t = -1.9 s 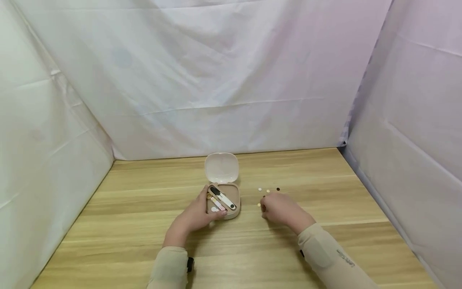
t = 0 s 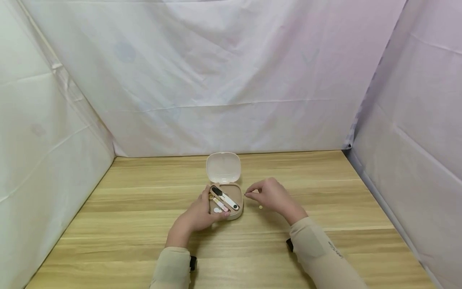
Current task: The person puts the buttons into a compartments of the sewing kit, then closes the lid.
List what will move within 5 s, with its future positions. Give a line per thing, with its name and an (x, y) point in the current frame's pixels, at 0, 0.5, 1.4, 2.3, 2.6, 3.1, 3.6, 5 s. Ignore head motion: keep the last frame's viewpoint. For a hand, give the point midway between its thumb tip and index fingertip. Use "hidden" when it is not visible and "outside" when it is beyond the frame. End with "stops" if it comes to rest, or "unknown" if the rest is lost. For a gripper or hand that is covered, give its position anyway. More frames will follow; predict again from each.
dark navy button: hidden hidden (290, 209) (290, 209) (290, 209) (290, 209) (288, 210) (243, 193)
right hand: (247, 197) (239, 200) (256, 191) (290, 206) (290, 211) (291, 213) (290, 213) (245, 197)

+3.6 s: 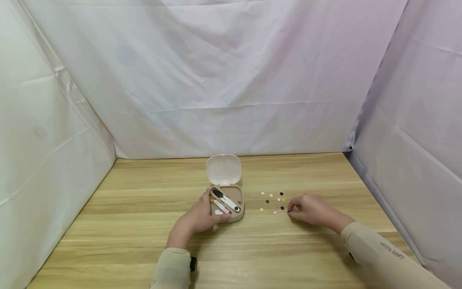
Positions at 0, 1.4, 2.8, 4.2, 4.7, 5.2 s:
dark navy button: (289, 212) (244, 195) (235, 200) stops
right hand: (290, 216) (245, 199) (236, 197) (287, 201) (294, 209) (292, 210)

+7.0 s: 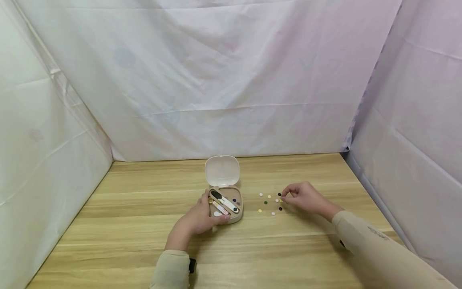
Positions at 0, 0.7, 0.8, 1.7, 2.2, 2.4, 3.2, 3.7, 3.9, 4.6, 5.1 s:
teal button: (282, 197) (263, 193) (260, 193) (237, 190) (233, 194) stops
right hand: (284, 201) (264, 196) (261, 195) (238, 194) (233, 198) (232, 199) (232, 197) (235, 194) (240, 193) (263, 192) (274, 198)

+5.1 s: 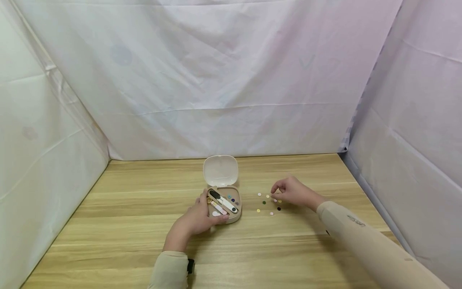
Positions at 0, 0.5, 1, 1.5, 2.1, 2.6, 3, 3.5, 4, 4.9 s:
pinkish white button: (275, 200) (275, 200) (275, 201) (275, 201) (266, 194) (251, 187) (246, 187) (240, 192) (237, 195) (236, 197)
right hand: (273, 198) (276, 204) (277, 205) (276, 205) (268, 197) (252, 191) (247, 190) (241, 195) (238, 199) (240, 196)

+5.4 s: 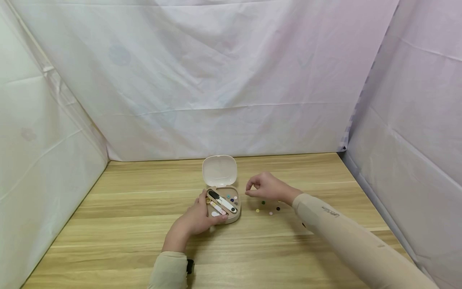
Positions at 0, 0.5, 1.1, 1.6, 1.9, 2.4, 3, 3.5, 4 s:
pale yellow button: (267, 196) (267, 196) (267, 196) (267, 196) (267, 196) (267, 197) (265, 195) (247, 190) (234, 190)
right hand: (247, 195) (256, 197) (266, 198) (268, 198) (269, 199) (269, 199) (266, 199) (248, 192) (235, 194)

